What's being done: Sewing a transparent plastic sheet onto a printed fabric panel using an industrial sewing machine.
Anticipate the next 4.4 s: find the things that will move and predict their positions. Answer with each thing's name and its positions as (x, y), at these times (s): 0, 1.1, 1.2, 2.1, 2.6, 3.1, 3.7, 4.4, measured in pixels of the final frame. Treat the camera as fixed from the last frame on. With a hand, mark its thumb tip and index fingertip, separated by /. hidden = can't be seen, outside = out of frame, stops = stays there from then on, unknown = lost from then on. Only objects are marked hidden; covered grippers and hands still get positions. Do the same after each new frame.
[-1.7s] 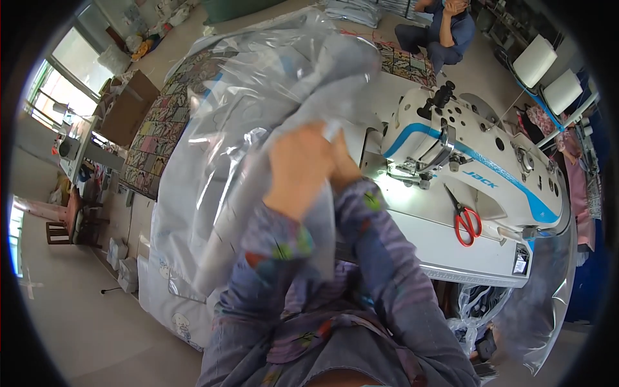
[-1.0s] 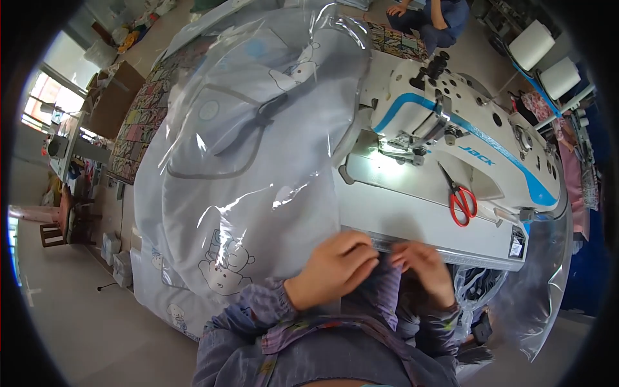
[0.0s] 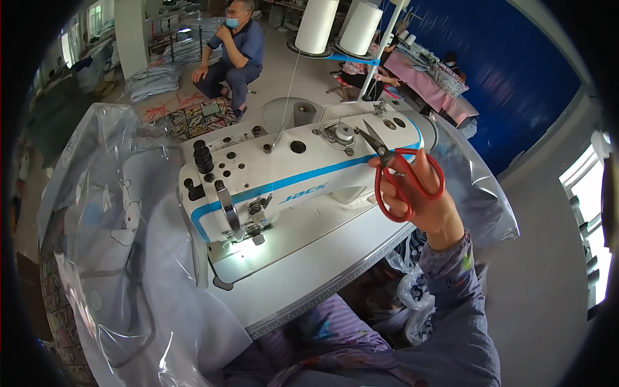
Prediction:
red-handled scissors: (399, 174) (351, 223) stops
empty metal bobbin: hidden hidden hidden (328, 277) (304, 278) (283, 278) stops
bobbin wound with white thread: (343, 132) (338, 128) (335, 116) (332, 271) (321, 276) hidden hidden hidden
left hand: (315, 283)/(320, 277) (279, 315)/(274, 305) (288, 323)/(284, 312) (322, 267)/(327, 259) (314, 269)/(322, 258) (279, 328)/(282, 321) (282, 306)/(280, 297) (305, 311)/(306, 302)
right hand: (418, 152)/(376, 161) (336, 135)/(345, 128) (337, 123)/(344, 118) (338, 263)/(330, 283) (339, 265)/(340, 270) (326, 260)/(327, 257) stops

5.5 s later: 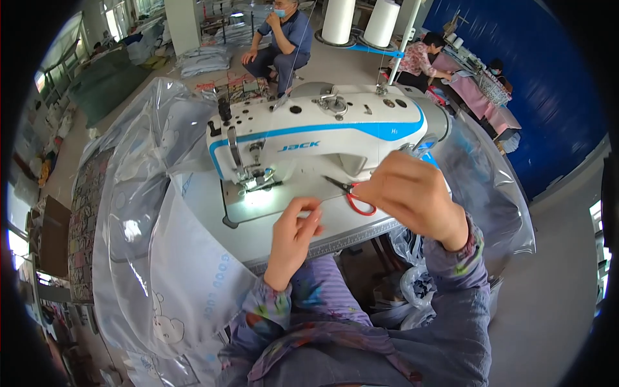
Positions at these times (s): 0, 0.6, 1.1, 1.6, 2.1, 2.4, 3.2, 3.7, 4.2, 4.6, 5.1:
empty metal bobbin: hidden (354, 185) (371, 179) (362, 179) (359, 177) (365, 193) (359, 172) (364, 177) (331, 96) (335, 99) (339, 102)
left hand: (317, 212)/(316, 206) (345, 175)/(354, 175) (356, 181)/(361, 173) (356, 184)/(361, 174) (348, 175)/(354, 171) (350, 180)/(354, 181) (349, 171)/(353, 173) (349, 175)/(354, 177) (332, 93)/(331, 96) (323, 91)/(321, 92) (336, 108)/(337, 96)
right hand: (370, 186)/(366, 179) (385, 171)/(379, 162) (380, 188)/(377, 180) (385, 199)/(385, 193) (379, 195)/(379, 189) (379, 188)/(379, 179) (378, 185)/(375, 176) (376, 167)/(375, 164) (369, 114)/(357, 96) (360, 117)/(342, 98) (406, 66)/(408, 65)

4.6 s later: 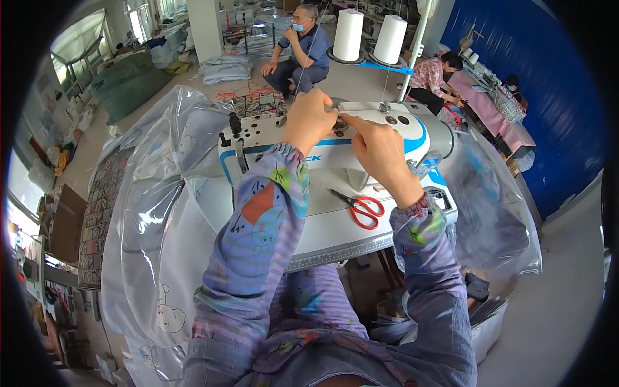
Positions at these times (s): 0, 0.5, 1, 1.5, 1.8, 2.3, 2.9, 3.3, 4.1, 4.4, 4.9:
printed grey fabric panel with clear plastic sheet: (155, 213) (155, 213) (155, 213) (151, 235) (164, 249) (167, 238) (162, 239) (159, 237) (159, 237) (159, 237) (167, 239)
red-handled scissors: (360, 208) (360, 208) (360, 208) (360, 208) (360, 208) (360, 208) (363, 208) (337, 233) (230, 259) (234, 257) (334, 194)
grey binding tape strip: hidden hidden hidden hidden hidden hidden hidden (227, 194) (206, 209) stops
left hand: (329, 108)/(328, 108) (338, 124)/(340, 113) (222, 187)/(217, 176) (204, 225)/(200, 220) (236, 276)/(234, 272) (230, 225)/(230, 221) (252, 191)/(250, 180) (231, 214)/(228, 212) (161, 201)/(166, 205) (138, 223)/(138, 220) (237, 211)/(229, 194)
right hand: (362, 133)/(345, 115) (411, 83)/(414, 82) (449, 55)/(450, 47) (245, 229)/(236, 229) (219, 232)/(216, 232) (228, 245)/(227, 239) (382, 209)/(377, 197) (343, 246)/(335, 223) (247, 234)/(223, 264) (244, 244)/(234, 261) (341, 209)/(337, 192)

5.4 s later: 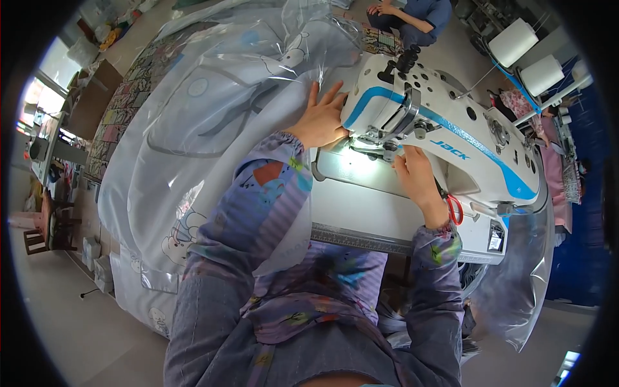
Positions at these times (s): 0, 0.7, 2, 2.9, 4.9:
printed grey fabric panel with clear plastic sheet: (218, 135) (218, 139) (204, 139) (209, 140) (238, 138)
grey binding tape strip: (324, 141) (343, 136) (332, 138) hidden hidden
left hand: (347, 129)/(351, 113) (335, 144)/(332, 143) (309, 133)/(305, 134) (300, 164)/(295, 131) (324, 163)/(328, 143)
right hand: (398, 159)/(400, 139) (426, 163)/(431, 162) (395, 159)/(399, 153) (396, 164)/(405, 149) (413, 169)/(421, 152)

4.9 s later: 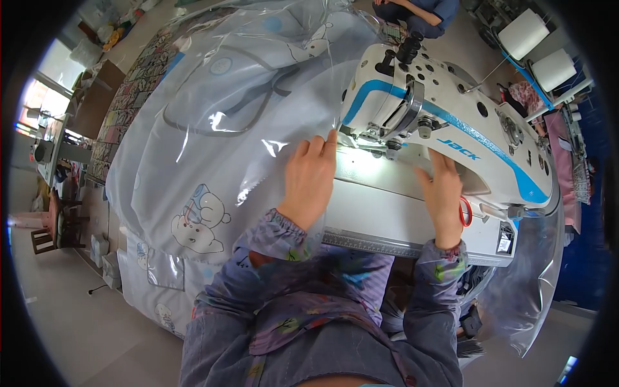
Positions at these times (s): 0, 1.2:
printed grey fabric panel with clear plastic sheet: (237, 135) (251, 135)
left hand: (326, 161)/(331, 140) (348, 166)/(349, 145)
right hand: (420, 167)/(430, 150) (426, 168)/(430, 168)

